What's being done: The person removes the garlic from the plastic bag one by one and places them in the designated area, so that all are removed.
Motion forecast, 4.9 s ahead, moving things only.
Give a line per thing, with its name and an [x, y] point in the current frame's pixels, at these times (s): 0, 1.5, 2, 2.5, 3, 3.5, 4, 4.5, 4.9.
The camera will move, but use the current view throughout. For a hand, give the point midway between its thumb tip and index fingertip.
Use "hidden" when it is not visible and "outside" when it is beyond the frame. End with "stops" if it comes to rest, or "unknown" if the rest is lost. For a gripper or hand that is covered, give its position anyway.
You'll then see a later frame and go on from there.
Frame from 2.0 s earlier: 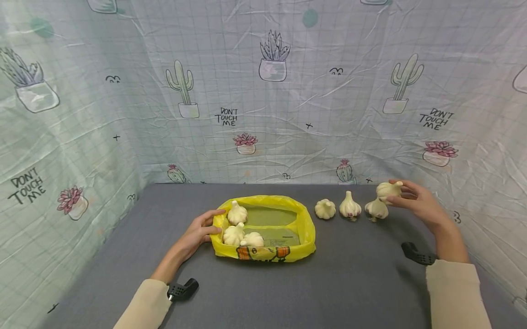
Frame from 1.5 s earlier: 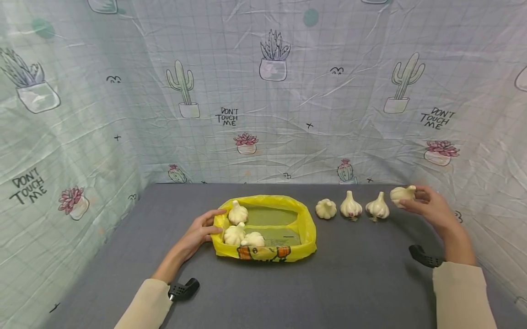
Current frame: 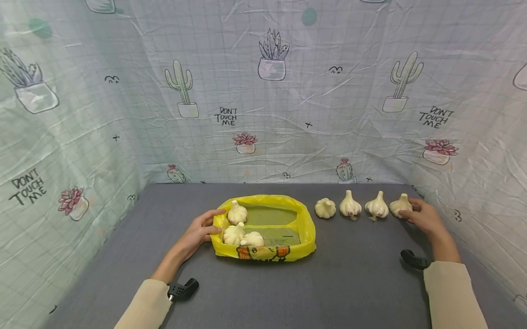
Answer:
right hand: [406, 206] [404, 194] [394, 182] [380, 177] [366, 178] [358, 177] [349, 179] [343, 180] [333, 185]

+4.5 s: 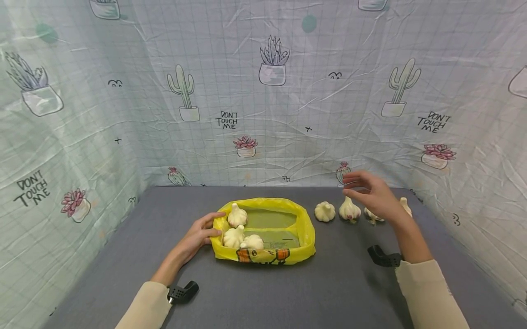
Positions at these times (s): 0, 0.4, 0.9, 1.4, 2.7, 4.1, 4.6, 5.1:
white garlic bulb: [252, 242] [252, 242] [252, 242] [252, 242] [252, 243] [255, 240] [258, 238] [261, 235]
right hand: [343, 184] [332, 188] [305, 196] [267, 220] [247, 246] [250, 241] [253, 238] [256, 234]

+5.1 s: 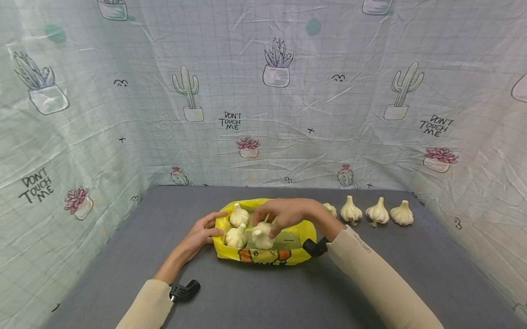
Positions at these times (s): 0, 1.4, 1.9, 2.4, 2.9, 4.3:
white garlic bulb: [263, 236] [288, 222] [303, 222] [316, 219] [323, 219] [334, 225]
right hand: [259, 234] [286, 221] [302, 220] [315, 218] [322, 218] [333, 222]

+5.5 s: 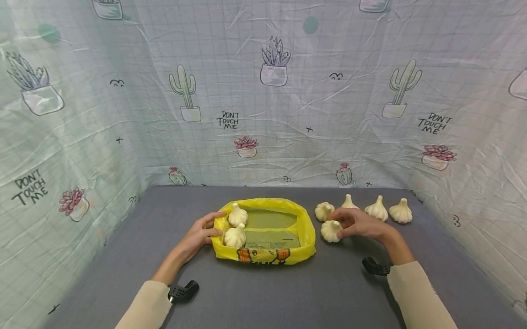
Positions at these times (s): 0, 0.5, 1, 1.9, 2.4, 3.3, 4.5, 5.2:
right hand: [331, 228] [329, 231] [328, 232] [327, 230] [327, 229] [327, 220] [297, 204] [262, 198]

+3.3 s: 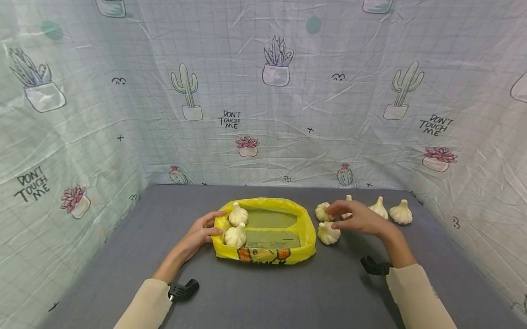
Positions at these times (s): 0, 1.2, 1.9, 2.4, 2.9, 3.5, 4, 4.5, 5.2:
right hand: [328, 220] [298, 204] [263, 197] [243, 202] [236, 209] [232, 214] [231, 215] [230, 219] [231, 212]

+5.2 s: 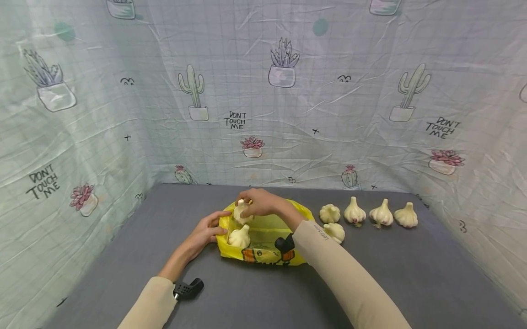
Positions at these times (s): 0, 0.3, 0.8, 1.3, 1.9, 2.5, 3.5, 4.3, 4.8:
white garlic bulb: [242, 213] [244, 209] [250, 208] [264, 210] [286, 215] [311, 218] [333, 218] [347, 220] [354, 222]
right hand: [236, 213] [238, 209] [244, 207] [258, 209] [281, 214] [305, 218] [330, 218] [344, 218] [351, 220]

